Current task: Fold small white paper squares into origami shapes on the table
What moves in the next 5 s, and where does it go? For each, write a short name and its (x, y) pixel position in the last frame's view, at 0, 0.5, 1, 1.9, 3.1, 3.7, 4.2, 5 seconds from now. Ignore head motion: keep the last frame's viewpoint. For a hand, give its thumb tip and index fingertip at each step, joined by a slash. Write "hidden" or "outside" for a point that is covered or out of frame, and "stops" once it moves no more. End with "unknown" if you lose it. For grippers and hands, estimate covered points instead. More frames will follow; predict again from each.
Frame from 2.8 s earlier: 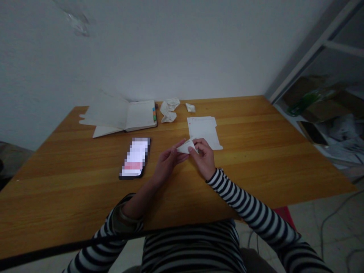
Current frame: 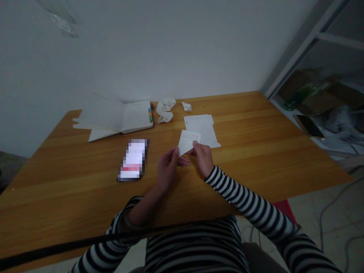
small folded white paper: (188, 141) (188, 140) (190, 143) (182, 155) (180, 160) (177, 157) (178, 155) (171, 157)
left hand: (181, 149)/(184, 151) (182, 150)/(181, 148) (179, 149)/(183, 147) (178, 151)/(176, 143) (178, 153)/(181, 152) (174, 149)/(169, 141) (175, 154)/(176, 145) (171, 149)/(170, 138)
right hand: (193, 140)/(187, 152) (181, 151)/(188, 164) (185, 154)/(186, 134) (184, 154)/(181, 153) (184, 153)/(185, 151) (183, 156)/(181, 142) (186, 156)/(182, 150) (182, 163)/(170, 156)

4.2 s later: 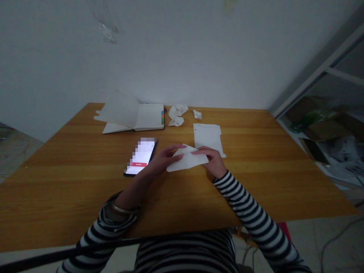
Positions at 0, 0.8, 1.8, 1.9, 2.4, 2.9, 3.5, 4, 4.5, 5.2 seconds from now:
small folded white paper: (187, 159) (179, 159) (193, 155) (193, 153) (192, 150) (192, 152) (189, 151) (191, 156) (193, 162) (190, 165)
left hand: (184, 156)/(185, 149) (181, 152)/(180, 141) (184, 160)/(188, 159) (185, 160)/(187, 157) (189, 151)/(189, 150) (190, 153)/(189, 147) (188, 153)/(186, 154) (187, 154)/(189, 155) (183, 158)/(189, 156) (189, 163)/(189, 172)
right hand: (194, 160)/(191, 154) (189, 167)/(179, 158) (202, 159)/(198, 158) (200, 158)/(198, 158) (197, 150)/(200, 156) (196, 152)/(196, 149) (193, 155)/(196, 160) (197, 157)/(192, 154) (197, 161)/(197, 161) (193, 157)/(196, 155)

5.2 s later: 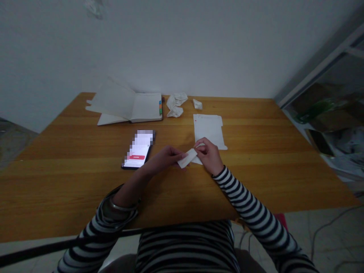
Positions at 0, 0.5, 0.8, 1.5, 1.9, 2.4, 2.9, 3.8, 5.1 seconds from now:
small folded white paper: (189, 158) (188, 156) (190, 155) (191, 158) (191, 153) (191, 149) (188, 149) (188, 145) (187, 150)
left hand: (188, 157)/(188, 165) (189, 155)/(186, 164) (191, 156)/(187, 164) (193, 161)/(191, 166) (191, 153)/(189, 158) (192, 151)/(186, 137) (186, 148)/(187, 137) (196, 158)/(199, 148) (181, 143)/(182, 133)
right hand: (193, 150)/(195, 148) (191, 148)/(191, 152) (191, 146)/(194, 148) (192, 148)/(194, 136) (195, 145)/(194, 135) (191, 150)/(192, 145) (190, 150)/(191, 146) (191, 149)/(187, 138) (195, 144)/(192, 143)

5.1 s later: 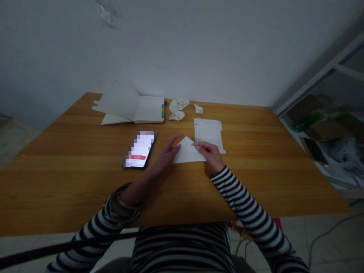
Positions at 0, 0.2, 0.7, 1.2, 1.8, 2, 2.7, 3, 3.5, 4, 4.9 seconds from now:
small folded white paper: (187, 152) (188, 150) (188, 149) (188, 149) (189, 148) (189, 147) (191, 144) (190, 148) (187, 150) (186, 150) (187, 146)
left hand: (182, 145)/(183, 136) (187, 152)/(188, 143) (187, 160)/(188, 141) (186, 161)/(187, 142) (187, 157)/(189, 148) (183, 153)/(187, 147) (181, 142)/(180, 143) (186, 148)/(183, 151) (189, 151)/(180, 137) (181, 145)/(178, 134) (184, 149)/(181, 139)
right hand: (196, 147)/(193, 146) (192, 160)/(189, 143) (194, 159)/(190, 140) (195, 159)/(191, 139) (197, 148)/(199, 150) (198, 148)/(198, 147) (198, 147)/(197, 145) (194, 150)/(196, 152) (193, 149)/(196, 136) (199, 149)/(198, 135) (196, 153)/(195, 143)

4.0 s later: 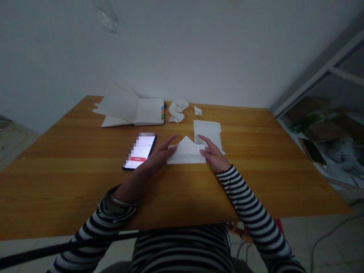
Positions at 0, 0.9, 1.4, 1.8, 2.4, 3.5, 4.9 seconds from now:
small folded white paper: (186, 152) (187, 147) (185, 147) (188, 152) (188, 155) (193, 155) (191, 157)
left hand: (180, 147)/(177, 136) (184, 151)/(181, 141) (179, 146)/(178, 143) (183, 149)/(182, 151) (181, 156)/(189, 156) (188, 158)/(188, 164) (187, 156)/(190, 161)
right hand: (199, 150)/(198, 136) (195, 154)/(195, 144) (199, 147)/(196, 148) (191, 152)/(189, 151) (192, 154)/(188, 155) (211, 152)/(199, 144) (191, 153)/(193, 154)

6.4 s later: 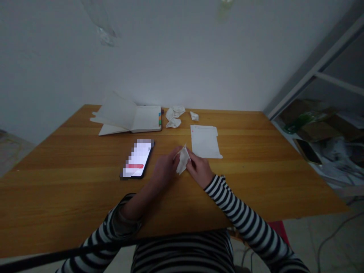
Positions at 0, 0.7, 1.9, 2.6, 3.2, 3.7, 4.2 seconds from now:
right hand: (188, 162)/(182, 150) (190, 161)/(182, 156) (181, 167)/(185, 156) (192, 160)/(192, 162) (189, 160)/(188, 147) (182, 166)/(179, 148) (184, 160)/(185, 145)

